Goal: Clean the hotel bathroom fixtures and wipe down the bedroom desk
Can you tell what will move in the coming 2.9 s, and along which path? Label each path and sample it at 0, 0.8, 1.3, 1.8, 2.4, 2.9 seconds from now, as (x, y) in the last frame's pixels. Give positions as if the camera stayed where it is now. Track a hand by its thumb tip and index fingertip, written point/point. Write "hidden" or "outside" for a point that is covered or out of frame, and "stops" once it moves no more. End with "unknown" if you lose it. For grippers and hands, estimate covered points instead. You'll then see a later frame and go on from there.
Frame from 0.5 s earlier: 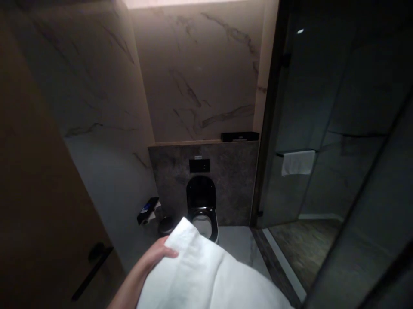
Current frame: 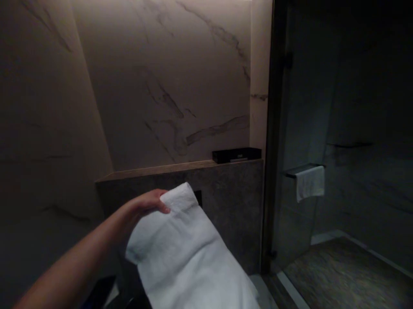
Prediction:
white bath towel: (187, 256) (195, 175) (191, 178) (190, 173) (190, 173) (197, 168)
left hand: (168, 213)/(174, 203) (193, 160)/(191, 158) (192, 202)/(193, 194) (181, 190)/(181, 189) (181, 182)/(181, 179) (184, 172)/(185, 172)

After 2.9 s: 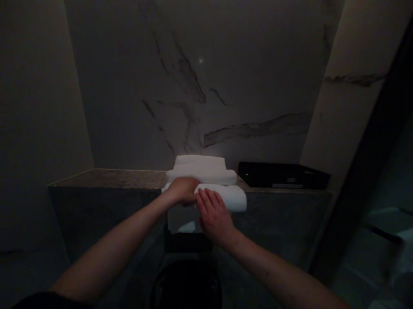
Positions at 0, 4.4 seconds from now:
white bath towel: (218, 194) (295, 150)
left hand: (192, 196)/(193, 197) (206, 155)/(206, 153)
right hand: (202, 210)/(194, 193) (306, 156)/(317, 149)

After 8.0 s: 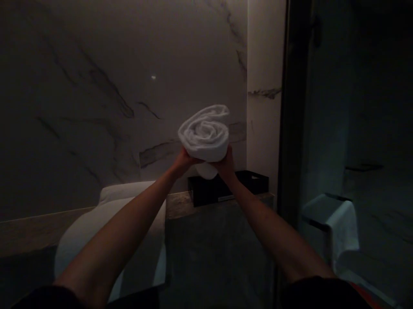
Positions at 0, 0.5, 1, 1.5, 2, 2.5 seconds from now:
white bath towel: (205, 137) (219, 160) (249, 157) (251, 161) stops
white bath towel: (116, 236) (116, 236) (116, 236) (127, 243) (126, 235) (114, 242)
left hand: (208, 160)/(198, 143) (226, 177)/(211, 156) (261, 163)/(258, 158) (137, 284)/(147, 262) (95, 296)/(107, 281) (77, 289)/(93, 279)
right hand: (205, 161)/(220, 141) (223, 165)/(225, 160) (234, 164)/(231, 160) (222, 178)/(223, 168) (152, 272)/(135, 272) (158, 277)/(145, 263)

